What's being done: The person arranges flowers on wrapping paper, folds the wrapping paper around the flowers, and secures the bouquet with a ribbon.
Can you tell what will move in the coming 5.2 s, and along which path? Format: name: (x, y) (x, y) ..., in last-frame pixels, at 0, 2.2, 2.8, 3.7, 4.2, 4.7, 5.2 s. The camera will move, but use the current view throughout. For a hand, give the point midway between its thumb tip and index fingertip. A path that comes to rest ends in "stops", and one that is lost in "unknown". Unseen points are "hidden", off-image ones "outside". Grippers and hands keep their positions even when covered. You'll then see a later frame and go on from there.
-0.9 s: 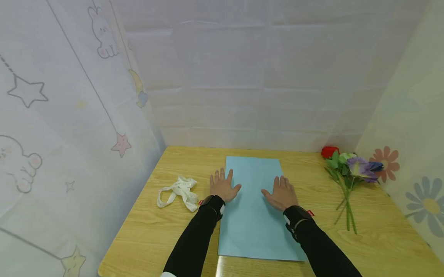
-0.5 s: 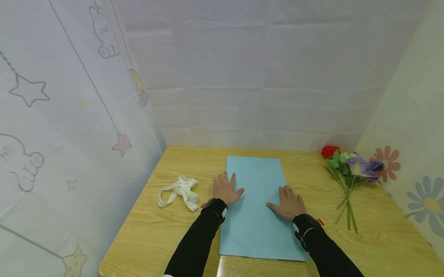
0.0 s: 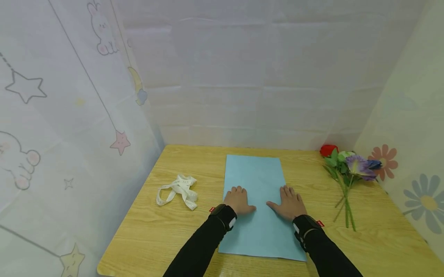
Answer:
light blue wrapping paper: (257, 202) (259, 197) (259, 195) (258, 191) (263, 194) stops
left hand: (255, 201) (260, 200) (246, 190) (210, 179) (207, 191) (248, 210) (245, 208)
right hand: (280, 196) (277, 191) (270, 201) (290, 205) (298, 206) (298, 206) (295, 206)

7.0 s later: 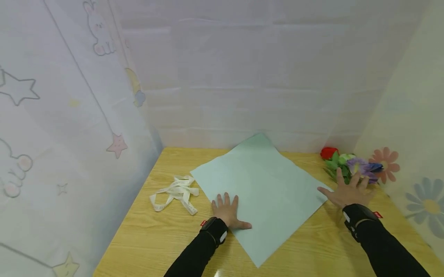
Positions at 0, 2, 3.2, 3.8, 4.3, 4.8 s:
purple flower: (359, 168) (330, 141) (258, 161) stops
right hand: (335, 178) (339, 174) (269, 188) (285, 172) (335, 167) unknown

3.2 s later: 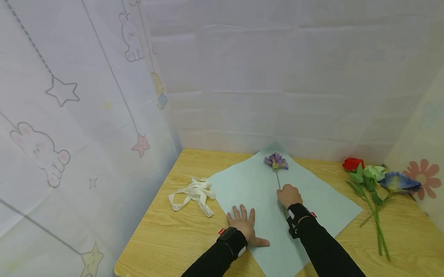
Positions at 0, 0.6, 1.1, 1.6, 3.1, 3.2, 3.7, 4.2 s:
red rose: (353, 165) (353, 165) (353, 165) (353, 165) (324, 116) (316, 113) (280, 126) (275, 143)
right hand: (287, 196) (304, 180) (361, 178) unknown

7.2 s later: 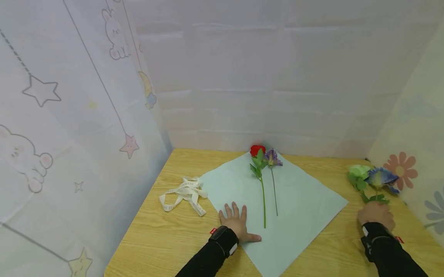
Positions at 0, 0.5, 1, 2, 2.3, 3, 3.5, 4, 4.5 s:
blue flower: (382, 178) hidden hidden (269, 143) (265, 145) (258, 152) (264, 142) (250, 155) (247, 158)

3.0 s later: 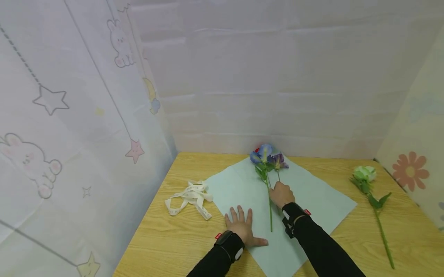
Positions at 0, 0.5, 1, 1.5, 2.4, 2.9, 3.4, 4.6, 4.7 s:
blue flower: (262, 154) (268, 144) (254, 157) (250, 160) stops
pale green flower: (365, 174) (365, 174) (365, 174) (365, 174) (365, 174) (365, 174) (363, 173) (298, 133) (290, 133)
right hand: (278, 194) (280, 186) (279, 196) (280, 195) (361, 195) (381, 205) (384, 221) (318, 173) (309, 172)

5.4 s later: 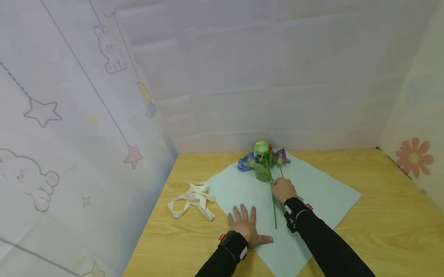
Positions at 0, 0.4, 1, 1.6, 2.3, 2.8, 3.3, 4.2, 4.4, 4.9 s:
left hand: (268, 224) (268, 225) (268, 224) (268, 223) (268, 223) (267, 229) (267, 232) (254, 232) (254, 223) (255, 212)
right hand: (280, 187) (279, 191) (280, 190) (277, 187) (295, 203) (304, 233) (305, 236) (315, 234) (322, 230) (316, 219)

